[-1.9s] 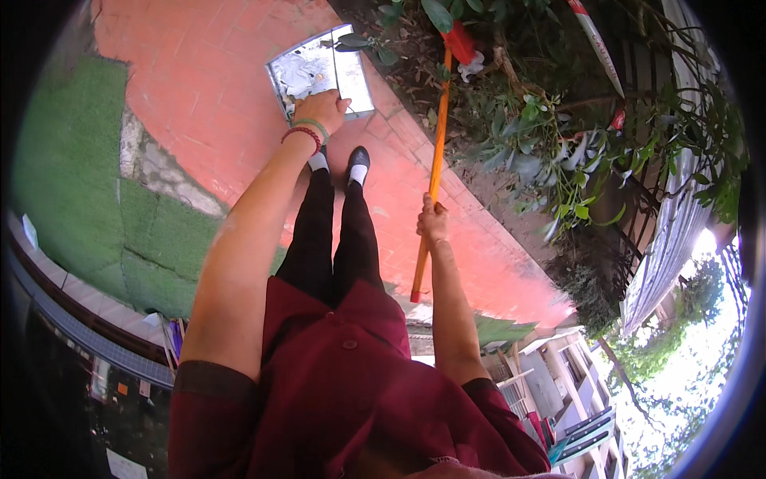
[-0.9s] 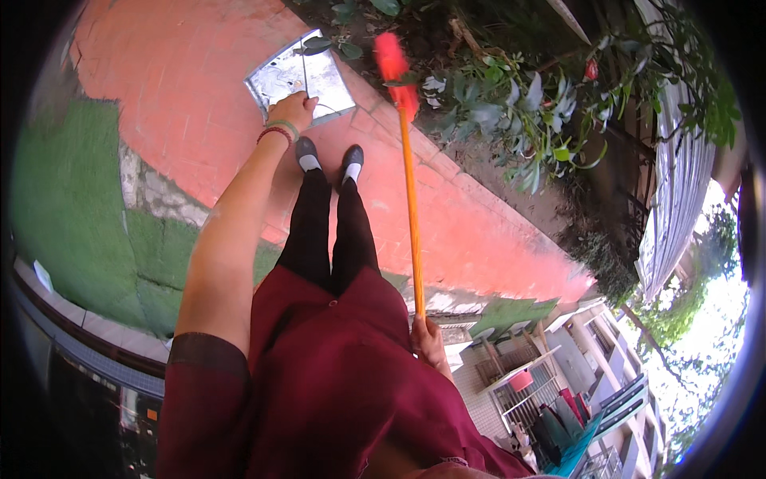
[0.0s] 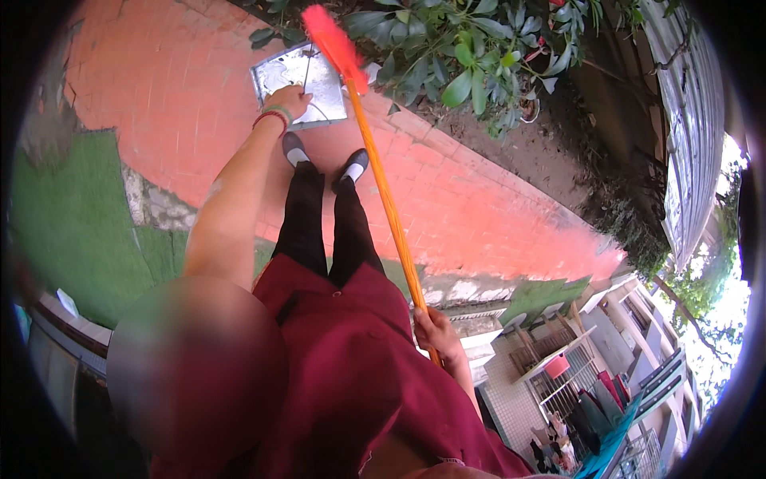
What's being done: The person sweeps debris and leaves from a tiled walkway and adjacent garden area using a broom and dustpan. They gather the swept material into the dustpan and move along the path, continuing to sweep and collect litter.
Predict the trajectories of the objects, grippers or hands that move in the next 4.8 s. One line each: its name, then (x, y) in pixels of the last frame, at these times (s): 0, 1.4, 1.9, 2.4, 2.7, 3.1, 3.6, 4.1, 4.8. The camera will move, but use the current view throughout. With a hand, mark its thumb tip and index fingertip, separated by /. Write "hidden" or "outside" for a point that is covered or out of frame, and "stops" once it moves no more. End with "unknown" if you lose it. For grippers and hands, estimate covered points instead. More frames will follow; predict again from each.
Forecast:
orange broom with red bristles: (377, 168) (353, 149) (205, 28) hidden hidden hidden hidden hidden hidden
metal dustpan with wire handle: (299, 84) (158, 107) (82, 150) (74, 140) (63, 122) (42, 126) hidden hidden hidden
large crumpled white tissue: (371, 72) (148, 132) (67, 172) (57, 157) hidden hidden hidden hidden hidden
left hand: (311, 96)/(300, 101) (138, 223)/(141, 229) (94, 222)/(95, 228) (68, 209)/(68, 213) (52, 188)/(52, 190) (32, 188)/(32, 188) (31, 157)/(31, 153) (32, 144)/(31, 141) unknown
right hand: (421, 309)/(421, 322) (374, 163)/(379, 170) (204, 41)/(206, 50) unknown

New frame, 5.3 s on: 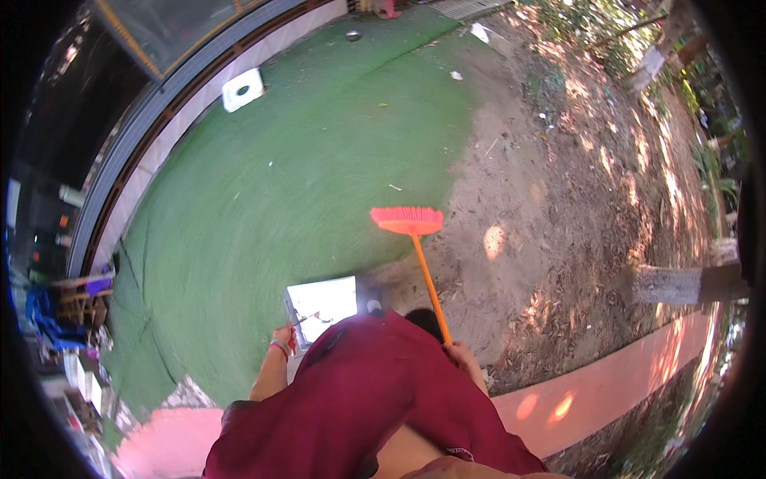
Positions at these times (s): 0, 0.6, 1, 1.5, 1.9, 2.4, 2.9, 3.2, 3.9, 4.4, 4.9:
orange broom with red bristles: (426, 273) (427, 145) (425, 97) (455, 63) (500, 49) (536, 68) (540, 97) (545, 88) (554, 76) (542, 42) (533, 16)
metal dustpan with wire handle: (322, 307) (317, 212) (322, 150) (361, 80) (417, 55) (493, 67) (515, 96) (515, 96) (516, 70) (507, 32) (488, 9)
large crumpled white tissue: hidden hidden hidden hidden hidden (484, 61) (505, 90) (505, 88) (506, 65) (494, 30) (477, 6)
small white paper scrap: hidden (541, 113) (541, 113) (541, 113) (541, 113) (540, 103) (539, 92) (538, 86) (521, 69) (500, 33) hidden
left hand: (291, 323)/(293, 331) (286, 201)/(285, 208) (300, 144)/(297, 151) (351, 49)/(349, 52) (414, 31)/(410, 32) (486, 40)/(480, 40) (523, 75)/(517, 74) (527, 80)/(520, 79) (495, 23)/(494, 22) (490, 6)/(489, 6) outside
right hand: (443, 346)/(442, 348) (448, 205)/(449, 215) (431, 131)/(432, 142) (445, 78)/(443, 82) (482, 54)/(479, 56) (512, 62)/(507, 63) (532, 95)/(527, 94) (540, 82)/(535, 81) (544, 73)/(539, 73) (538, 44)/(534, 44) (535, 21)/(533, 23)

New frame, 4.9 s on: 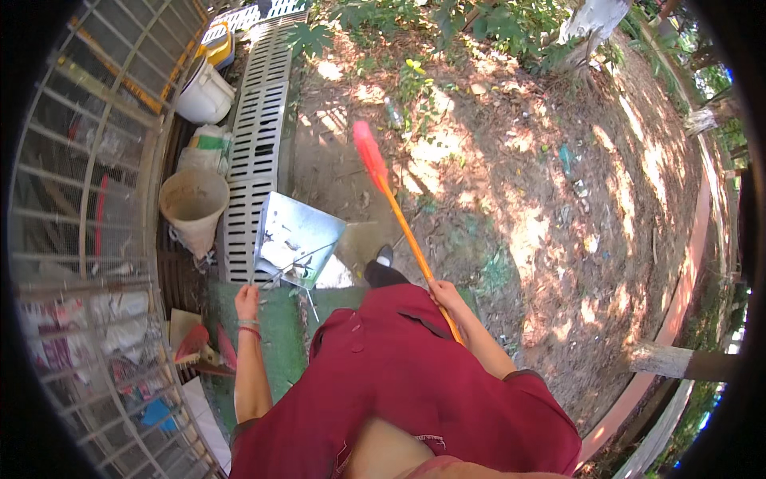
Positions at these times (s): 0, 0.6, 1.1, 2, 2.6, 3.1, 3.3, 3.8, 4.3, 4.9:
orange broom with red bristles: (405, 228) (413, 118) (391, 115) (412, 169) (421, 178) (404, 156) (408, 147) (419, 110) (420, 30) outside
metal dustpan with wire handle: (297, 238) (337, 121) (332, 129) (335, 137) (335, 137) (335, 137) (335, 137) (332, 132) (342, 51) (393, 1)
clear plastic bottle with red and green label: (393, 111) (393, 111) (393, 111) (393, 111) (386, 112) (313, 85) (323, 109) (324, 74) outside outside
large crumpled white tissue: (278, 255) (317, 132) hidden hidden (319, 137) (319, 137) (319, 124) (320, 90) (323, 55) (378, 2)
small white paper scrap: hidden hidden hidden hidden hidden hidden hidden hidden (334, 40) outside
left hand: (254, 286)/(254, 293) (292, 121)/(290, 129) (327, 112)/(325, 119) (371, 104)/(374, 103) (369, 112)/(374, 103) (304, 96)/(302, 96) (310, 122)/(303, 112) (310, 88)/(305, 86) outside outside
right hand: (430, 281)/(431, 293) (422, 157)/(421, 169) (397, 139)/(398, 151) (391, 211)/(385, 220) (379, 215)/(369, 222) (392, 199)/(386, 214) (401, 188)/(402, 209) (426, 150)/(428, 161) (421, 64)/(423, 68) outside

